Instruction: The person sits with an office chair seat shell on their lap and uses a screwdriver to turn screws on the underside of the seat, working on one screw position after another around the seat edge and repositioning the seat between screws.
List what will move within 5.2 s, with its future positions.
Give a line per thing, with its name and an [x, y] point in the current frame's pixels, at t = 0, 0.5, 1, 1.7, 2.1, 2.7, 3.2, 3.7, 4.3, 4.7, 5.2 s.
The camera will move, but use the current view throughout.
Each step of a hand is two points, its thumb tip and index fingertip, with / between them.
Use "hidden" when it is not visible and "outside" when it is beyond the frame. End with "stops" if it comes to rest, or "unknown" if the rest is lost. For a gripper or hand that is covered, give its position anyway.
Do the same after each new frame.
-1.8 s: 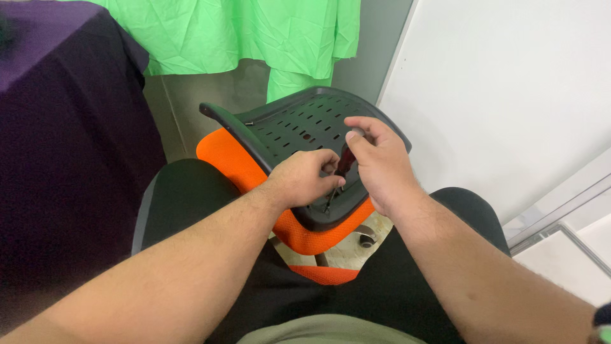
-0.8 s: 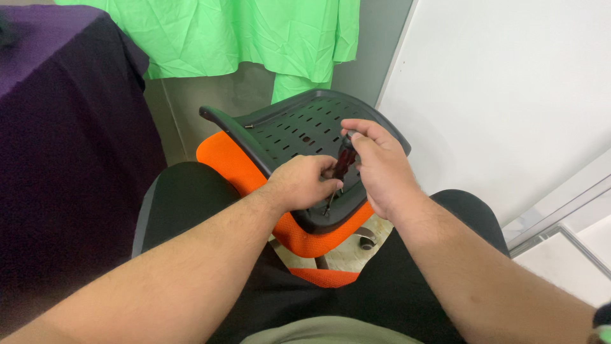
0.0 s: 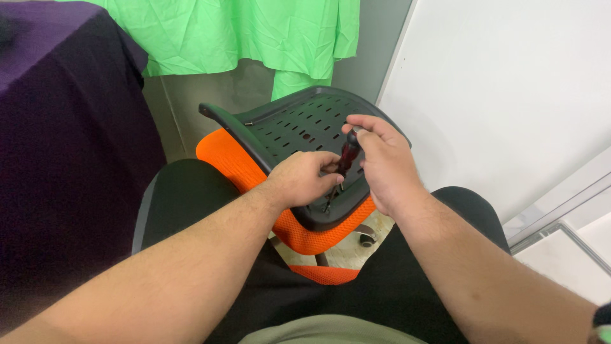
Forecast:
left hand: [342, 181]/[342, 165] [340, 180]/[337, 169] [340, 185]/[332, 172] [340, 183]/[338, 168] [340, 183]/[332, 177] [341, 183]/[338, 165] [341, 178]/[342, 159] [341, 180]/[339, 168] [342, 184]/[337, 168] stops
right hand: [360, 133]/[348, 123] [359, 133]/[350, 124] [347, 133]/[344, 118] [353, 135]/[346, 120] [352, 134]/[340, 125] [355, 133]/[353, 118] [357, 133]/[355, 114] [358, 132]/[351, 117] [351, 135]/[346, 119] [353, 134]/[336, 123] [350, 134]/[348, 115]

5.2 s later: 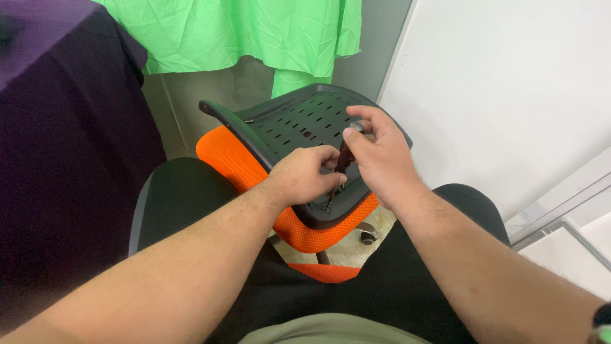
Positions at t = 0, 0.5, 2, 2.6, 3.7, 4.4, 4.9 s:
left hand: [340, 182]/[334, 168] [343, 177]/[338, 163] [345, 170]/[343, 164] [343, 174]/[337, 167] [346, 177]/[344, 164] stops
right hand: [351, 132]/[349, 114] [359, 126]/[345, 117] [363, 119]/[353, 115] [366, 124]/[360, 119] [364, 119]/[357, 117] [360, 123]/[353, 121] [358, 125]/[355, 119]

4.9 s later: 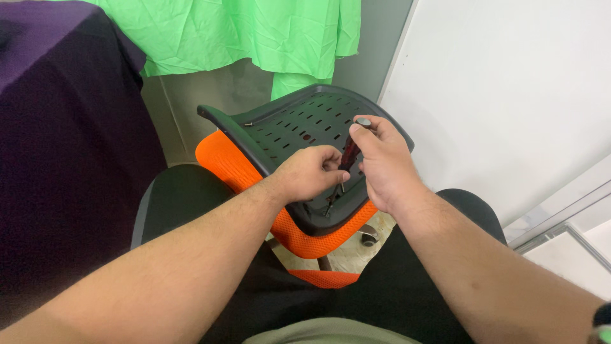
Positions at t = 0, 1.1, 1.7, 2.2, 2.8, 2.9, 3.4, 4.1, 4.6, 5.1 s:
right hand: [357, 126]/[354, 120] [365, 128]/[356, 119] [367, 125]/[356, 120] [369, 122]/[357, 121] [356, 128]/[355, 120] [362, 129]/[355, 121] [358, 127]/[355, 120] [366, 128]/[356, 119] [368, 125]/[359, 118] [355, 128]/[355, 116]

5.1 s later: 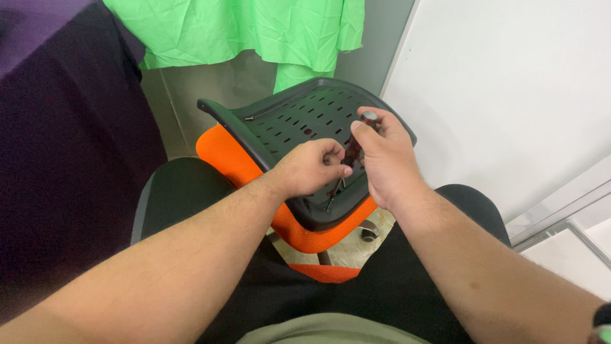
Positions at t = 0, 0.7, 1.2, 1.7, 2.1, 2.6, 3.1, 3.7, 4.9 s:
red and black screwdriver: [352, 153] [352, 149] [349, 149] [350, 151] [352, 149] [347, 146] [342, 145] [340, 143] [321, 136]
left hand: [347, 173]/[340, 162] [347, 168]/[349, 161] [349, 170]/[344, 163] [347, 170]/[345, 162] [348, 171]/[345, 160] [345, 170]/[340, 161] [345, 168]/[338, 157] [345, 161]/[331, 155] [330, 154]/[320, 139]
right hand: [358, 122]/[359, 110] [370, 121]/[360, 112] [361, 121]/[358, 111] [361, 121]/[360, 113] [365, 120]/[361, 113] [362, 153]/[355, 128] [336, 198]/[336, 195] [346, 194]/[339, 181] [350, 189]/[343, 175]

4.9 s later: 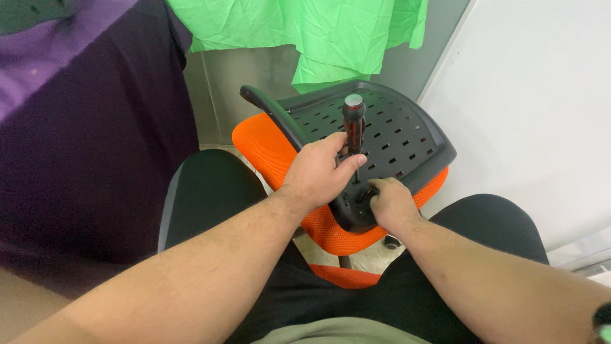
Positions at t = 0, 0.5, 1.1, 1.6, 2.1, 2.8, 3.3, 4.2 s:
red and black screwdriver: [355, 140] [347, 133] [341, 133] [343, 131] [344, 135] [369, 142] [396, 137] [377, 138]
left hand: [363, 159]/[353, 143] [353, 152]/[344, 138] [347, 154]/[335, 148] [350, 152]/[337, 151] [349, 156]/[340, 154] [361, 176]/[355, 156] [344, 198]/[341, 194] [342, 201]/[338, 196]
right hand: [376, 195]/[369, 179] [359, 191]/[357, 181] [350, 190]/[347, 192] [347, 183]/[351, 194] [355, 182]/[352, 183] [369, 138]/[368, 130] [400, 124]/[428, 95] [388, 119]/[404, 83]

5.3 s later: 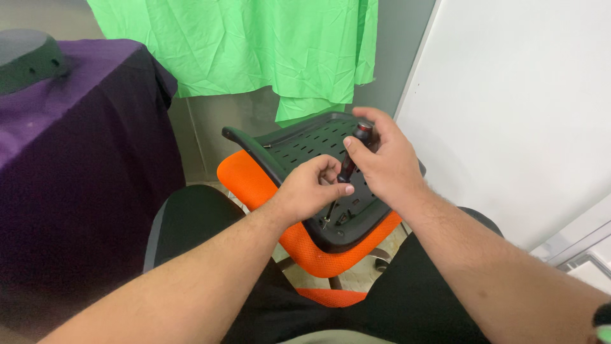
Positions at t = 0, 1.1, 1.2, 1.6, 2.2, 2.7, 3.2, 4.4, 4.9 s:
left hand: [350, 191]/[342, 178] [331, 225]/[318, 220] [331, 222]/[321, 218] [326, 222]/[318, 219] [322, 223]/[320, 216] [324, 223]/[317, 220] [323, 220]/[324, 217] [326, 222]/[320, 219] [351, 184]/[346, 173]
right hand: [351, 141]/[357, 115] [355, 142]/[370, 108] [352, 142]/[365, 107] [346, 133]/[350, 112] [347, 141]/[356, 106] [352, 139]/[349, 111] [347, 141]/[351, 111] [356, 132]/[344, 105] [349, 130]/[348, 112]

